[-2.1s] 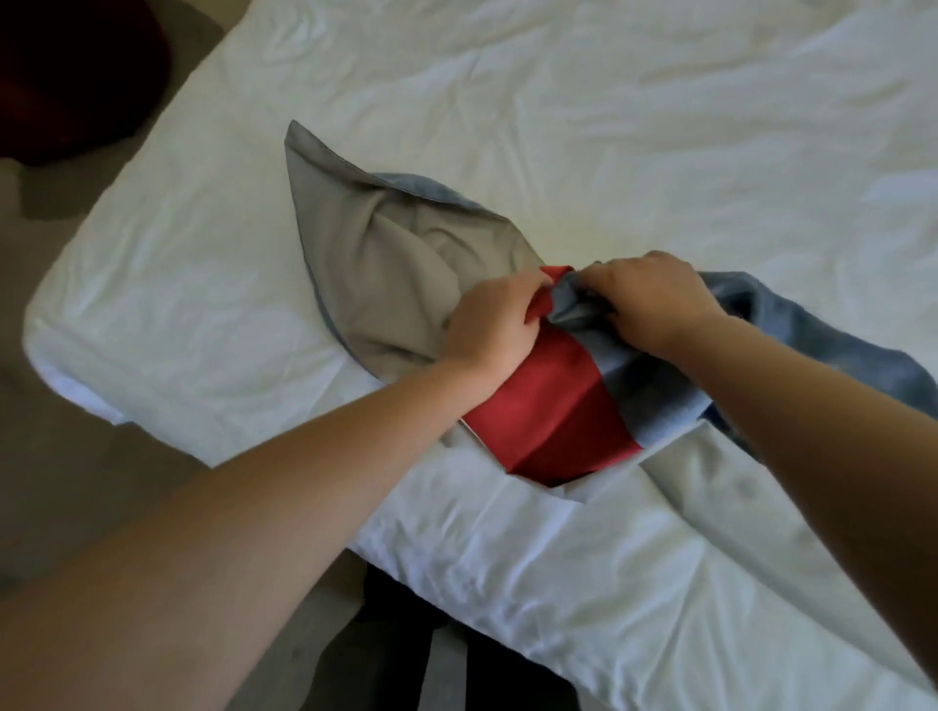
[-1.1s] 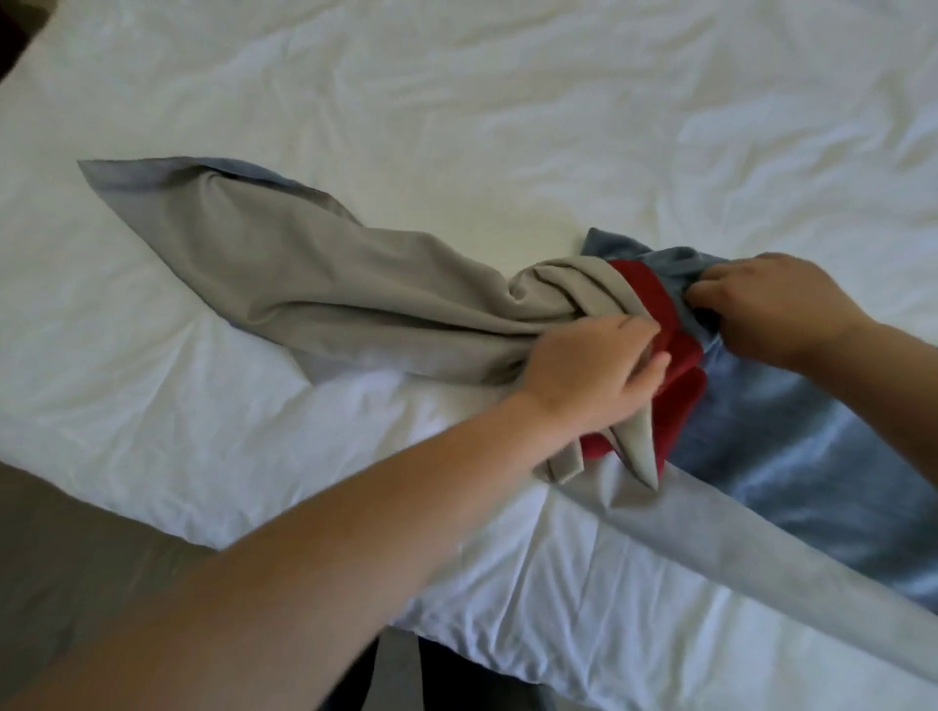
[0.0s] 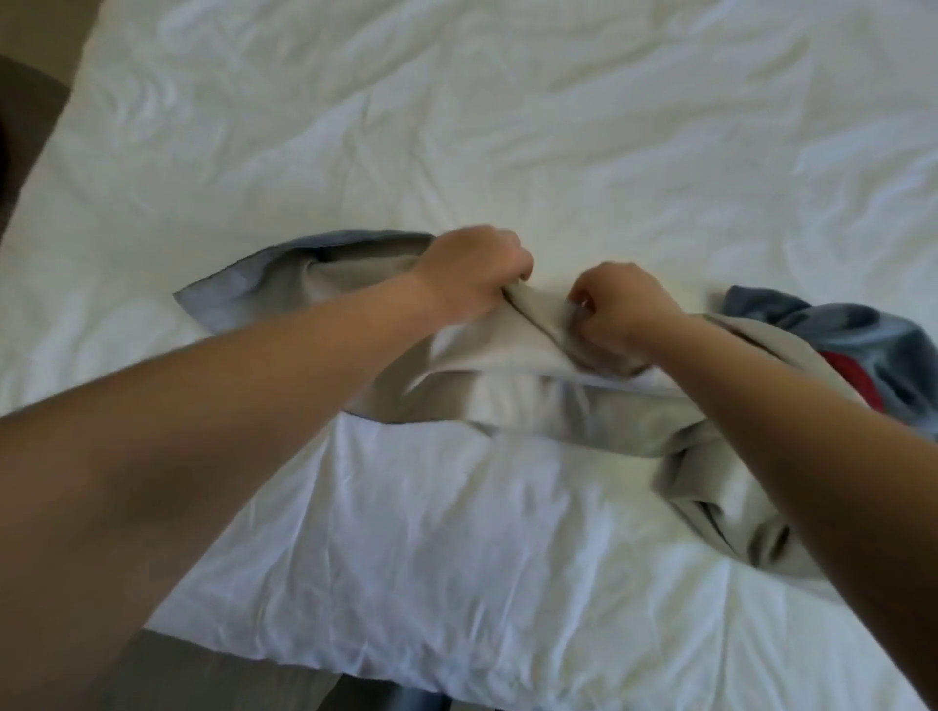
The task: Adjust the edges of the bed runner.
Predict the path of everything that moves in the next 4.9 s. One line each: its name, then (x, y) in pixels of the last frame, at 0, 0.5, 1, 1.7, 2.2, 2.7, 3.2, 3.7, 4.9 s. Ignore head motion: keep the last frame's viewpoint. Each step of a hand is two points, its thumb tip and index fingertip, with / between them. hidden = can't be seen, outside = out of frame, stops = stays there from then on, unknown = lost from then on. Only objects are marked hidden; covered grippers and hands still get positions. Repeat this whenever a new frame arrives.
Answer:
blue-gray bed runner with red stripe: (616, 378) (678, 323) (789, 351) (755, 391) (692, 419) (657, 477) (679, 485) (641, 471) (367, 454)
left hand: (500, 276)/(522, 271) (462, 310)/(468, 301) (587, 261)/(609, 240) (493, 443)/(510, 444) (474, 492)/(487, 513) (446, 592)/(439, 601) (489, 406)/(516, 378) (410, 385)/(419, 375) (75, 431)/(123, 402)
right hand: (584, 310)/(567, 298) (556, 327)/(539, 315) (655, 333)/(673, 294) (634, 487)/(625, 478) (607, 562)/(600, 551) (547, 652)/(549, 651) (521, 437)/(551, 421) (457, 455)/(461, 453) (193, 503)/(216, 471)

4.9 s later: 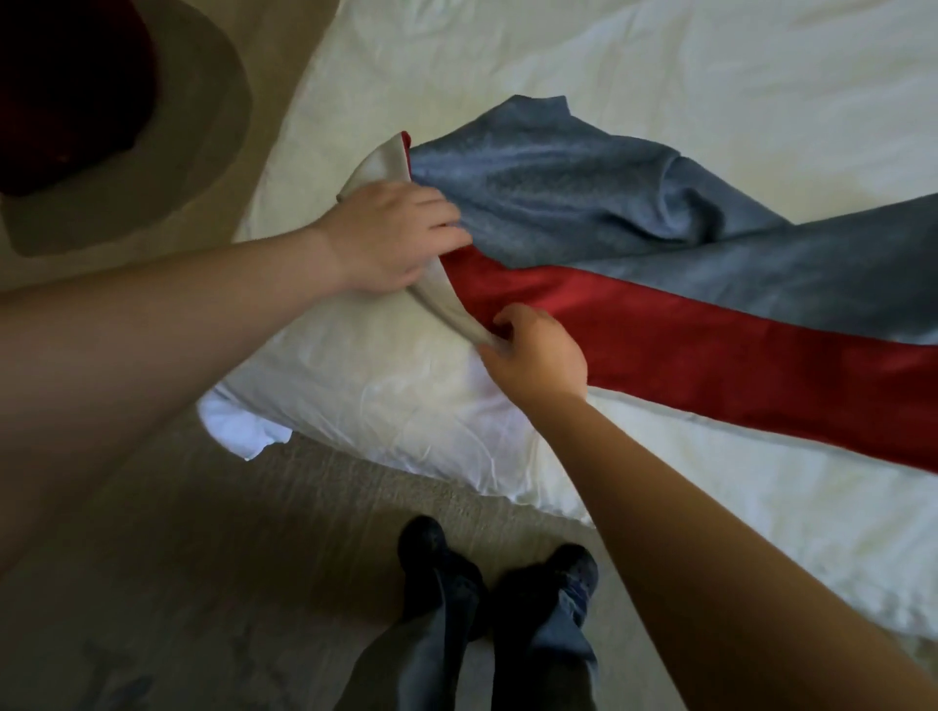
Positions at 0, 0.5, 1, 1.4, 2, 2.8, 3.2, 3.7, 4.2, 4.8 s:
blue-gray bed runner with red stripe: (703, 286) (679, 290) (736, 300) (776, 311) (768, 314) (680, 234) (642, 199) (714, 225) (736, 228) (740, 203)
left hand: (424, 249)/(447, 238) (322, 246)/(328, 249) (401, 225)/(408, 226) (715, 190)/(727, 179) (698, 212)/(700, 217) (568, 66)/(580, 76) (493, 9)/(501, 21) (679, 103)/(681, 102) (673, 93)/(673, 110) (639, 51)/(642, 58)
right hand: (486, 341)/(497, 320) (432, 340)/(419, 325) (536, 309)/(512, 293) (868, 213)/(835, 197) (827, 273)/(805, 231) (740, 166)/(730, 155) (659, 133)/(647, 123) (769, 158)/(771, 158) (766, 153)/(755, 151) (756, 108)/(752, 118)

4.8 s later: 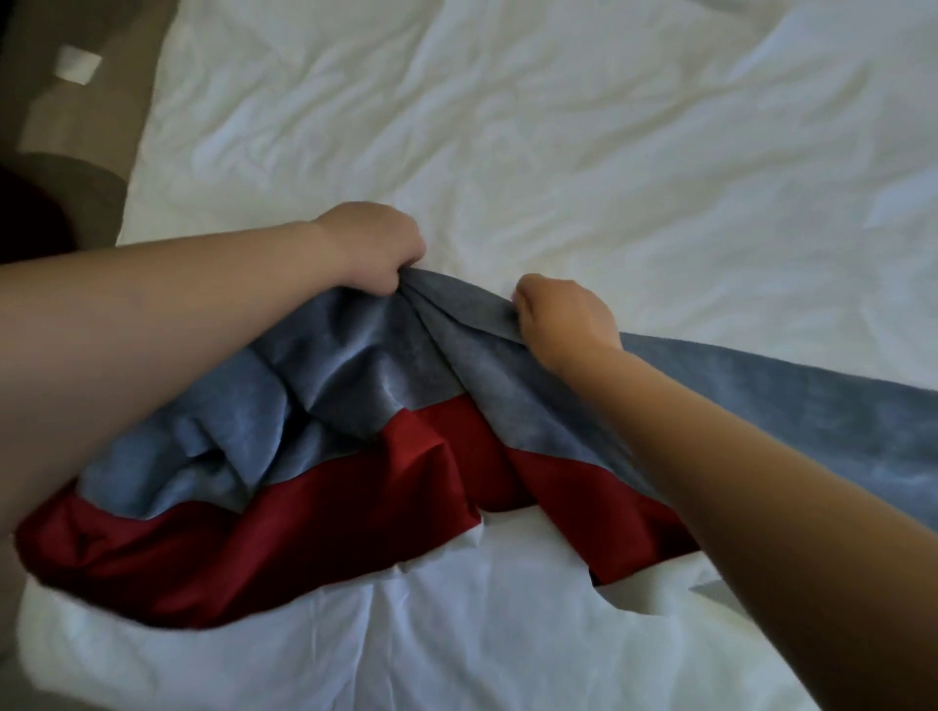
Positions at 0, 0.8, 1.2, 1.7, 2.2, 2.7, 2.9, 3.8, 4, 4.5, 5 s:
blue-gray bed runner with red stripe: (528, 410) (594, 385) (530, 372) (360, 406) (285, 444) (173, 420) (158, 419) (80, 432) (105, 430) (121, 428) (210, 399)
left hand: (382, 268)/(388, 273) (560, 230)/(559, 231) (439, 235)/(424, 199) (187, 301)/(169, 271) (133, 409)/(125, 416) outside outside outside outside outside (54, 447)/(37, 411)
right hand: (526, 301)/(527, 308) (691, 259)/(676, 251) (571, 266)/(575, 229) (256, 294)/(261, 258) (188, 339)/(194, 340) (125, 264)/(122, 262) (47, 273)/(64, 276) outside (17, 376)/outside (46, 368)/(0, 334) (152, 417)/(138, 364)

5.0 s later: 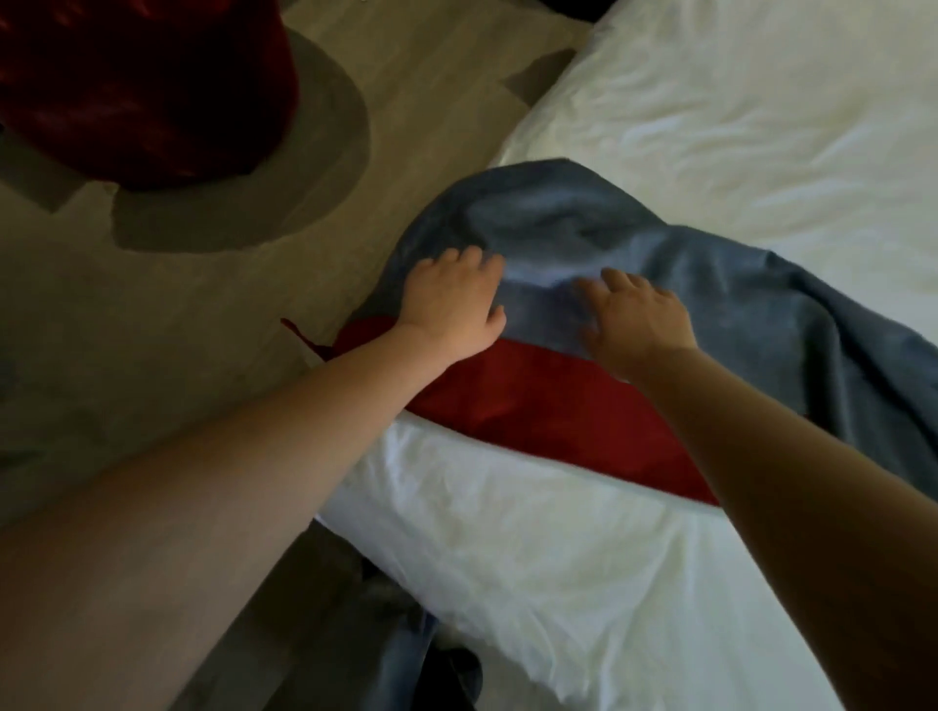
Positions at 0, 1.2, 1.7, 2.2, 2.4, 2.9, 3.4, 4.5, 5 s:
blue-gray bed runner with red stripe: (703, 330) (759, 421) (741, 460) (748, 478) (758, 482) (818, 522) (859, 571) outside outside
left hand: (499, 302)/(490, 266) (525, 457)/(524, 428) (401, 403)/(401, 405) (492, 514)/(502, 490) (544, 532)/(546, 527) (606, 603)/(608, 575) (676, 665)/(681, 648) outside outside
right hand: (582, 318)/(579, 270) (650, 488)/(644, 465) (520, 501)/(510, 488) (553, 535)/(555, 510) (646, 570)/(635, 550) (686, 626)/(674, 594) outside/(749, 684) outside outside

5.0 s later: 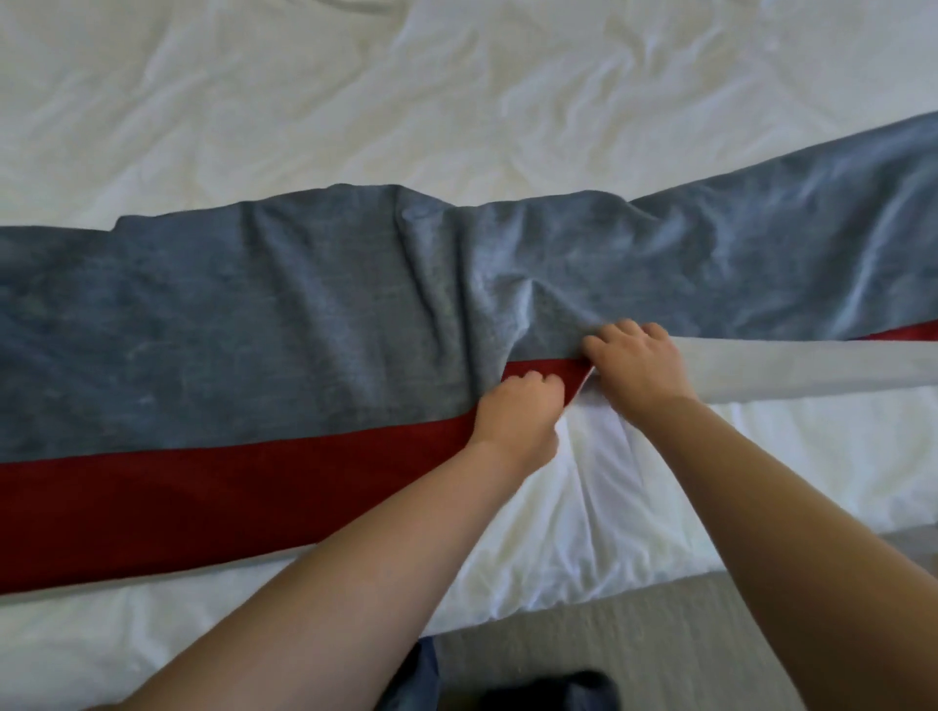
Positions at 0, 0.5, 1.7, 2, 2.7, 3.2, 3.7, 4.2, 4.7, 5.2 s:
blue-gray bed runner with red stripe: (454, 330) (496, 331) (557, 328) (588, 328) (619, 346) (622, 348) (645, 335) (680, 324) (684, 311) (718, 306)
left hand: (549, 417)/(545, 395) (611, 501)/(616, 497) (730, 528)/(722, 509) (788, 491)/(797, 483) (892, 498)/(873, 478) outside outside outside outside outside
right hand: (604, 364)/(590, 352) (701, 493)/(692, 473) (889, 498)/(855, 450) (893, 458)/(867, 432) outside outside outside outside outside outside

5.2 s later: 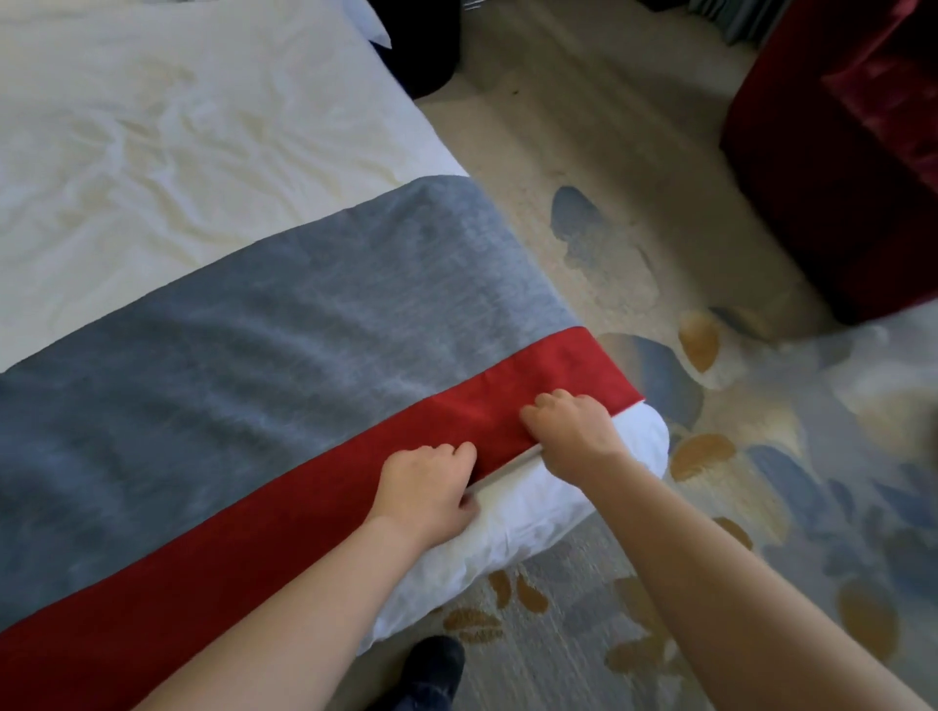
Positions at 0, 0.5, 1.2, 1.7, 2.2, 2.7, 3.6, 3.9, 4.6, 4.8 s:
blue-gray bed runner with red stripe: (271, 418) (288, 408) (310, 427) (284, 458) (284, 458) (352, 460) (344, 432) (355, 430) (342, 436) (325, 452)
left hand: (472, 491)/(459, 476) (507, 444)/(517, 449) (598, 449)/(605, 449) (551, 395)/(525, 391) (396, 277)/(387, 280) (301, 260)/(306, 258) (339, 208)/(334, 220) (356, 195)/(362, 211) (240, 232)/(256, 241) (189, 262)/(195, 269)
right hand: (550, 428)/(525, 420) (596, 408)/(573, 411) (688, 424)/(664, 426) (596, 358)/(570, 351) (476, 267)/(463, 265) (428, 218)/(416, 217) (445, 182)/(447, 192) (422, 180)/(437, 193) (419, 186)/(408, 189) (352, 201)/(349, 208)

